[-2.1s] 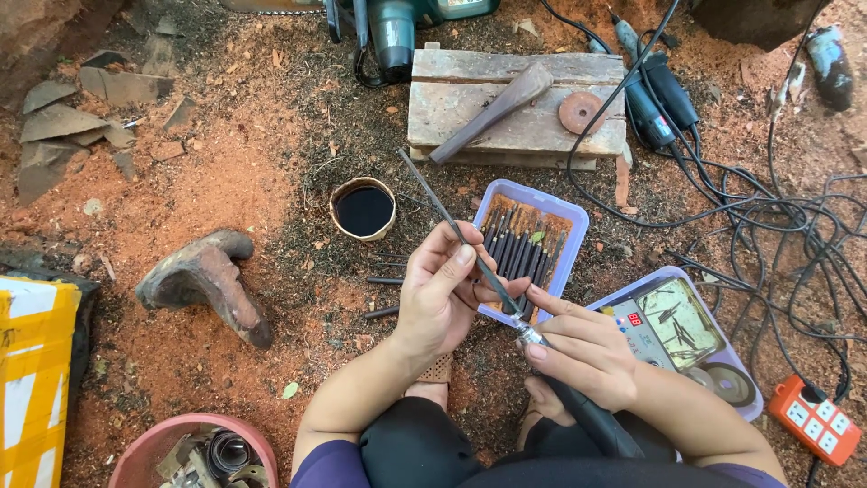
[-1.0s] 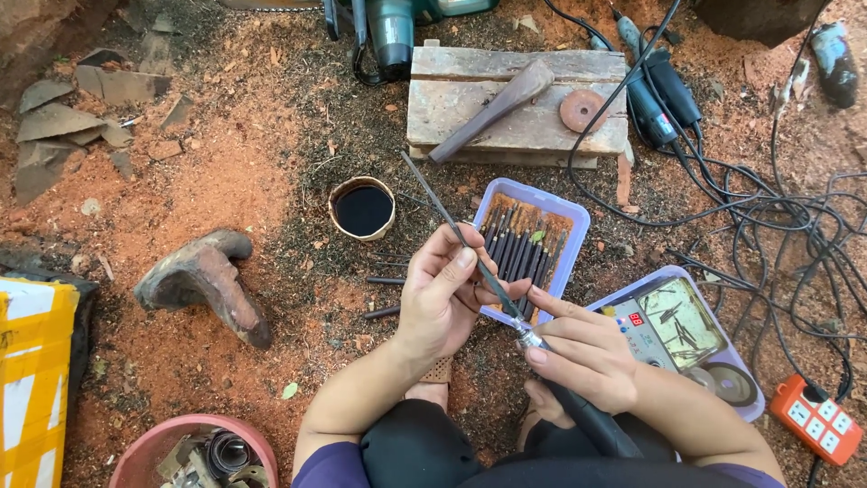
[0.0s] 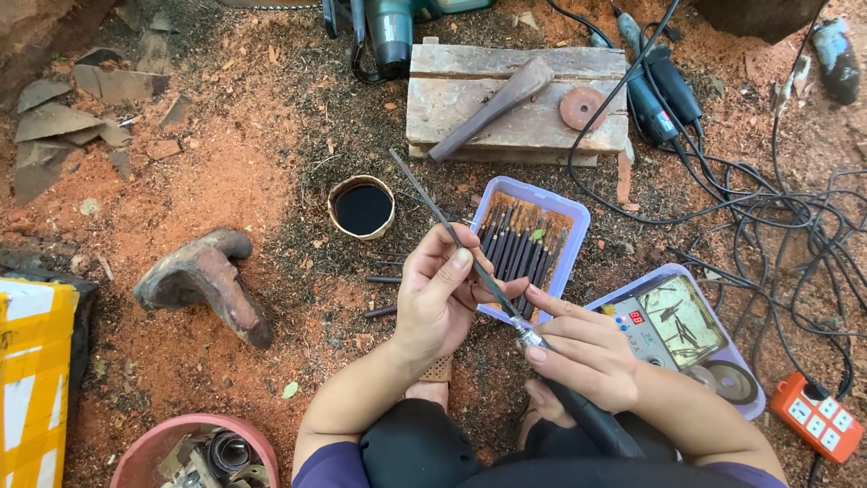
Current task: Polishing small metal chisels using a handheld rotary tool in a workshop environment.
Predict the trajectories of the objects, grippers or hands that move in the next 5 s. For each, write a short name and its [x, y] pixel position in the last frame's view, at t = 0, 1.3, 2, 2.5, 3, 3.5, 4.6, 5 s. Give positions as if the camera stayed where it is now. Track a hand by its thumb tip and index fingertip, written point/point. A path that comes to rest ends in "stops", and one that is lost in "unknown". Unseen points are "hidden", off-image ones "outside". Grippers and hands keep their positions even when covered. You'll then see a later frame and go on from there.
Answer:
long thin metal chisel: [455, 235] [460, 236] [461, 238] [461, 237] [444, 235] [424, 234] [328, 184] [412, 205]
black handheld rotary tool: [578, 404] [578, 400] [578, 401] [576, 401] [653, 364] [662, 353] [714, 361] [711, 364]
left hand: [460, 253]/[471, 241] [462, 249]/[472, 239] [461, 250]/[472, 239] [461, 251]/[472, 240] [459, 260]/[465, 249] [452, 265]/[455, 250] [359, 232]/[362, 232] [431, 255]/[433, 263]
right hand: [538, 375]/[529, 352] [533, 374]/[528, 348] [534, 377]/[529, 350] [534, 375]/[530, 351] [611, 333]/[626, 296] [623, 307]/[643, 282] [698, 287]/[659, 310] [680, 322]/[698, 289]

